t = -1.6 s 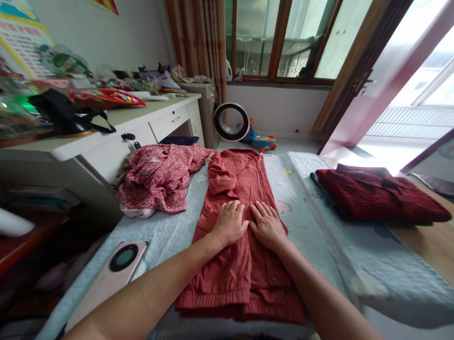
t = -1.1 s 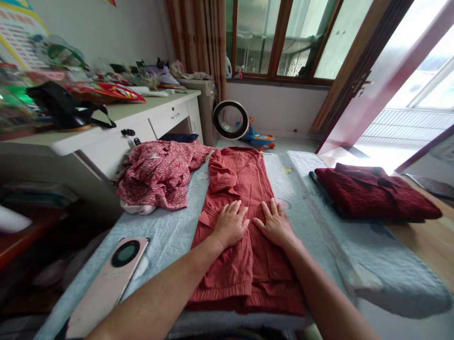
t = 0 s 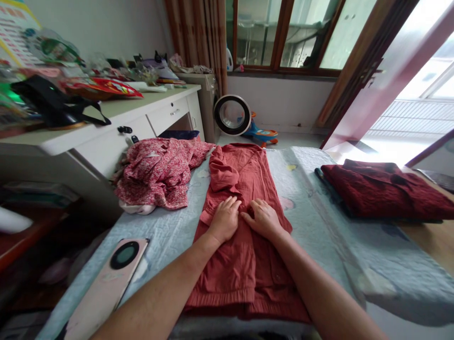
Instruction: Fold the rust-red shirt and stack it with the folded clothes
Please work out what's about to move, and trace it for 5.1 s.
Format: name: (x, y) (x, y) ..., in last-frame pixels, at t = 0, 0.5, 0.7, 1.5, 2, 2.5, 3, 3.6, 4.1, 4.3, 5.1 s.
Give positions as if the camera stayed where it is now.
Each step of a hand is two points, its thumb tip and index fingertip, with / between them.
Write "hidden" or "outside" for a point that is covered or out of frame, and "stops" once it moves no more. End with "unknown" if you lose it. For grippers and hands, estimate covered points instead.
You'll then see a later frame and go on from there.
left hand: (237, 211)/(241, 202) (237, 211)/(240, 200) (238, 213)/(241, 201) (239, 213)/(239, 200) (239, 213)/(239, 199) (237, 207)/(236, 191) (236, 206)/(233, 189) (237, 206)/(234, 191) (228, 199)/(229, 193) (228, 203)/(229, 194) (227, 203)/(229, 195)
right hand: (243, 213)/(249, 211) (246, 209)/(245, 209) (245, 210)/(244, 208) (244, 214)/(242, 209) (250, 216)/(243, 213) (241, 215)/(239, 200) (241, 189)/(242, 190) (241, 187)/(241, 189) (240, 190)/(245, 193) (238, 195)/(246, 195) (230, 217)/(227, 219)

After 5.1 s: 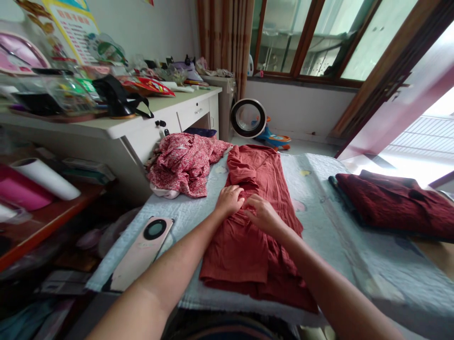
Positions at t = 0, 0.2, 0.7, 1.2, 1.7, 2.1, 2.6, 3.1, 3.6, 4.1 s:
left hand: (242, 198)/(244, 191) (239, 198)/(244, 192) (236, 225)/(239, 218) (230, 218)/(236, 220) (233, 213)/(239, 211) (232, 215)/(236, 208) (227, 212)/(232, 211) (229, 207)/(231, 209) stops
right hand: (247, 210)/(244, 211) (239, 228)/(238, 224) (244, 219)/(240, 222) (245, 218)/(239, 218) (250, 224)/(238, 224) (251, 226)/(242, 231) (252, 227)/(246, 232) (243, 218)/(239, 221) (240, 222)/(232, 219) (245, 223)/(233, 224)

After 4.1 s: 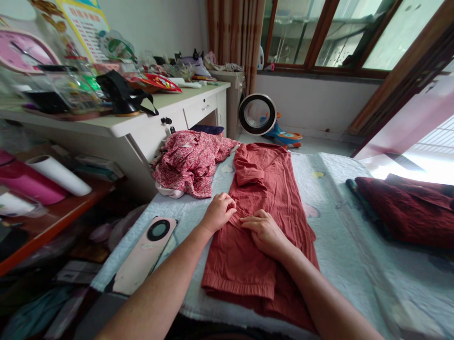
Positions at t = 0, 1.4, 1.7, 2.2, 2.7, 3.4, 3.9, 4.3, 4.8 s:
right hand: (252, 229)/(238, 229) (247, 226)/(239, 232) (251, 231)/(245, 236) (250, 230)/(242, 232) (250, 231)/(236, 229) (253, 227)/(246, 232) (250, 226)/(242, 228) stops

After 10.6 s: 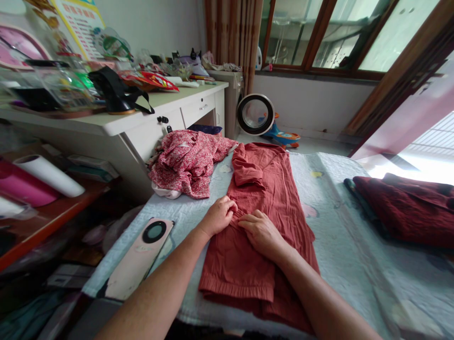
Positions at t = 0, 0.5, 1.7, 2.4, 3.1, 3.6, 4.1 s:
right hand: (243, 228)/(236, 227) (244, 231)/(245, 235) (244, 226)/(239, 226) (242, 226)/(236, 226) (246, 229)/(245, 234) (248, 229)/(247, 234) (247, 227)/(239, 229)

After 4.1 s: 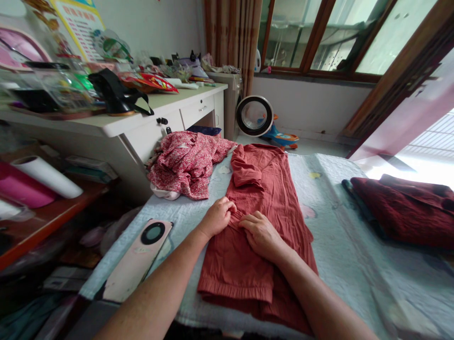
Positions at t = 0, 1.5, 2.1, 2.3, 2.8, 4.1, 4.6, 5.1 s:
right hand: (245, 228)/(238, 230) (248, 230)/(240, 233) (252, 231)/(249, 237) (252, 231)/(251, 237) (252, 232)/(249, 236) (250, 231)/(243, 234) (248, 233)/(239, 231) (250, 230)/(246, 236)

